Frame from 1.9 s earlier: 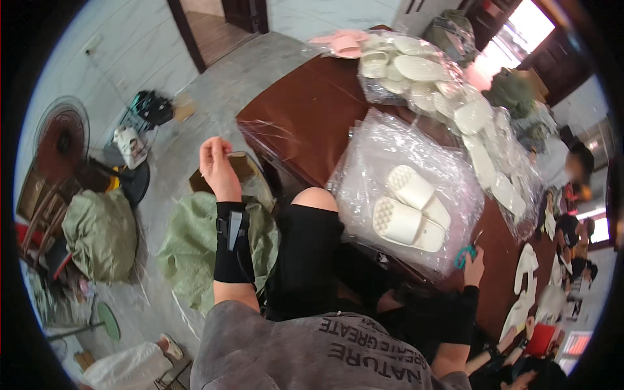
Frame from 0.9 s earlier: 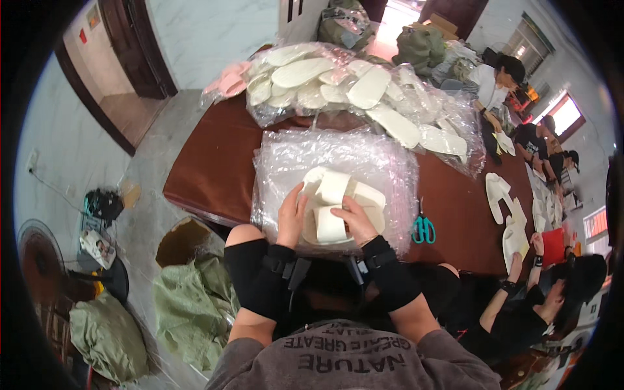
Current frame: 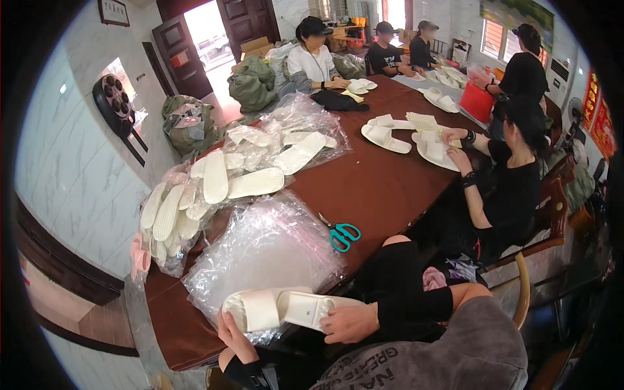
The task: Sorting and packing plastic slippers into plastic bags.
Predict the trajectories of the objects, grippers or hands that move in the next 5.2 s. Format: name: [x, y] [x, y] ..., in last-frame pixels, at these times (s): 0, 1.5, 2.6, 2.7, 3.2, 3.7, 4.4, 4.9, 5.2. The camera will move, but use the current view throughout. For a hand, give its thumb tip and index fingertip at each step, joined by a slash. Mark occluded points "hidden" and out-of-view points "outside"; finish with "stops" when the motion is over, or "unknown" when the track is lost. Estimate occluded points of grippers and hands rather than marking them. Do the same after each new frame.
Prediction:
left hand: [224, 313]/[225, 305] [241, 301]/[228, 292] [239, 304]/[224, 300] [222, 341]/[213, 337] outside outside outside outside outside
right hand: [340, 340]/[336, 337] [290, 268]/[280, 248] [283, 272]/[268, 259] [282, 271]/[267, 257] [281, 265]/[268, 253] stops

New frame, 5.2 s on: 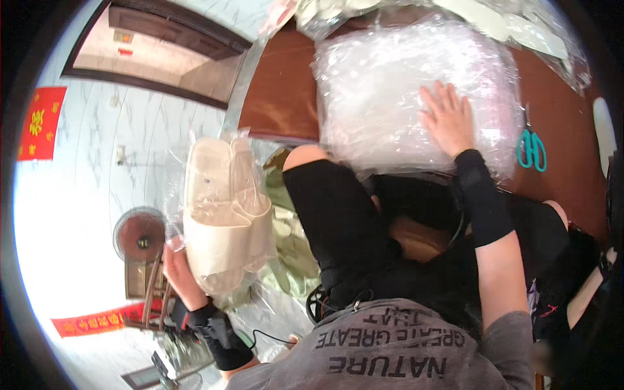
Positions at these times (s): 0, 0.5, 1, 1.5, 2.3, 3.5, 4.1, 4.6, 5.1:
teal-handled scissors: [530, 146] [530, 146] [530, 146] [530, 146] [530, 146] [530, 146] [530, 146] [542, 140] [420, 141]
pair of white slippers: [226, 214] [393, 110] [409, 107] [413, 103] [492, 84] [458, 60] [438, 94] stops
clear plastic bag: [222, 213] [392, 107] [409, 107] stops
left hand: [180, 246]/[185, 235] [315, 70]/[315, 58] [349, 94]/[347, 83] [353, 94]/[351, 82] [356, 98]/[350, 84] [353, 98]/[348, 88] [378, 106]/[387, 94] [391, 108]/[396, 102] [377, 94]/[375, 92]
right hand: [424, 112]/[426, 87] [426, 116]/[425, 96] [441, 128]/[436, 107] [471, 80]/[471, 70] [538, 94]/[540, 85] [526, 92]/[521, 84] [531, 120]/[536, 115] [545, 145]/[549, 132] [444, 126]/[407, 132]

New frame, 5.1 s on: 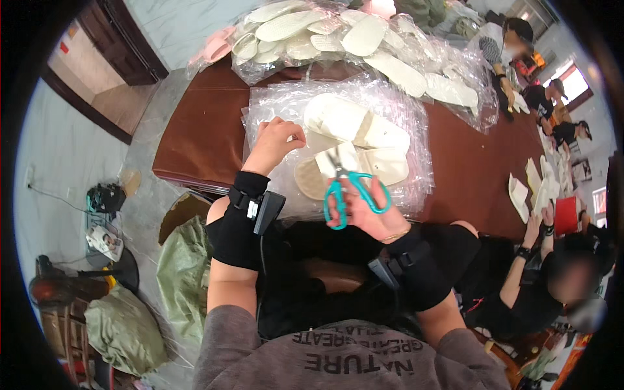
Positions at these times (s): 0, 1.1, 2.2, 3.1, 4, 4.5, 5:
teal-handled scissors: [351, 190] [448, 171] [452, 175] stops
pair of white slippers: [353, 144] [353, 144] [345, 162] [440, 127] hidden hidden hidden
pair of white slippers: hidden hidden hidden hidden hidden [227, 293] [188, 281]
clear plastic bag: hidden hidden hidden hidden hidden [229, 294] [185, 281]
green woven sack: [181, 283] [181, 283] [181, 283] hidden [196, 293] [191, 281] [191, 281]
left hand: [302, 145]/[300, 143] [138, 199]/[138, 198] [317, 123]/[316, 109] [307, 149]/[303, 128] [186, 282]/[191, 283] [238, 300]/[234, 302] [168, 296]/[163, 289]
right hand: [372, 176]/[335, 182] [451, 170]/[454, 161] [372, 183]/[374, 173] [459, 156]/[465, 151] [384, 197]/[372, 171] [386, 196]/[377, 169] [380, 201]/[373, 173]

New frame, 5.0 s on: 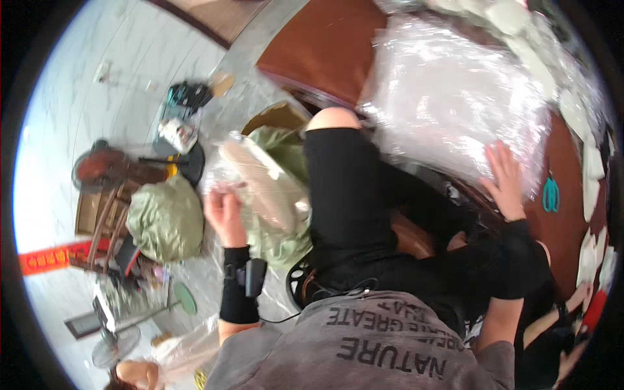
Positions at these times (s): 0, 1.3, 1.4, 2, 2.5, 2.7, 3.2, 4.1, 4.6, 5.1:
pair of white slippers: [263, 183] [486, 111] [486, 111] [486, 111] [486, 111] [486, 111] [470, 109] [589, 173] [592, 180] [592, 180]
clear plastic bag: [257, 183] [456, 106] [454, 109] [465, 114] [458, 112] [456, 111] [455, 110] [453, 105] stops
left hand: [232, 194]/[230, 184] [422, 100]/[425, 81] stops
right hand: [484, 180]/[488, 148] [511, 147]/[521, 132] [492, 145]/[505, 118] [554, 157]/[550, 150] [521, 145]/[518, 141] [505, 126]/[507, 127] [497, 114]/[501, 121] [590, 205]/[587, 205] [522, 164]/[525, 138] [489, 156]/[488, 130]

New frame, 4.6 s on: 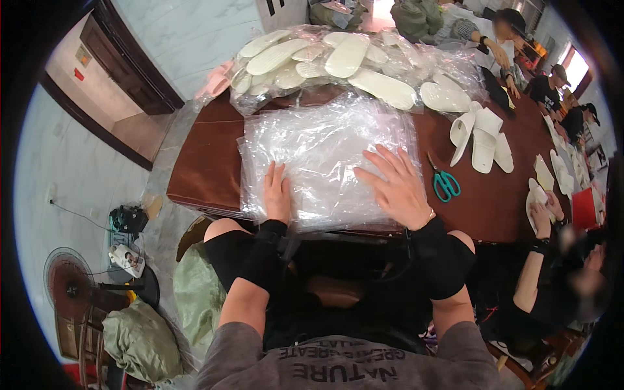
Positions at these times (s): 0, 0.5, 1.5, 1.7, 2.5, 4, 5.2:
pair of white slippers: hidden hidden hidden hidden [249, 318] [324, 175] [328, 181]
clear plastic bag: hidden hidden hidden hidden [247, 320] [327, 175] [324, 179]
green woven sack: [198, 292] [198, 292] [204, 312] [207, 301] [197, 286] stops
left hand: [287, 180]/[284, 165] [255, 174]/[256, 163] [221, 308]/[216, 311] [243, 316]/[237, 325] [238, 318]/[239, 324] [270, 168]/[272, 158] [280, 176]/[279, 163]
right hand: [382, 188]/[372, 167] [365, 196]/[354, 175] [364, 194]/[356, 174] [365, 194]/[356, 174] [361, 199]/[355, 178] [356, 205]/[359, 182] [360, 169]/[366, 166]

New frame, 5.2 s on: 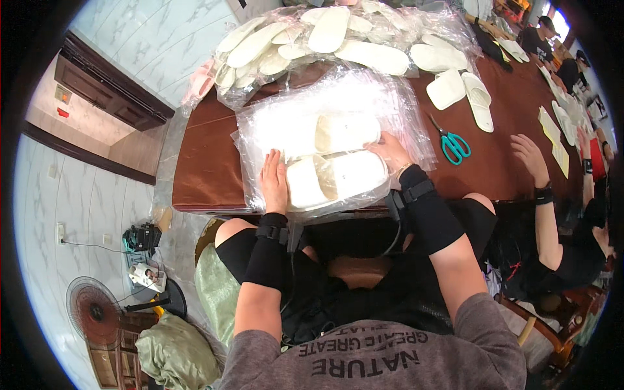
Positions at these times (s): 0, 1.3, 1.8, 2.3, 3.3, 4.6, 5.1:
teal-handled scissors: [452, 144] [452, 144] [452, 144] [452, 144] [439, 137] [426, 145] [437, 155]
pair of white slippers: [333, 160] [394, 146] [448, 101] [355, 150] [360, 151] stops
right hand: [365, 142]/[370, 139] [405, 141]/[403, 135] [472, 112]/[474, 103] [395, 135]/[393, 130] [439, 141]/[445, 136] [428, 140]/[431, 134] [439, 137]/[441, 129]

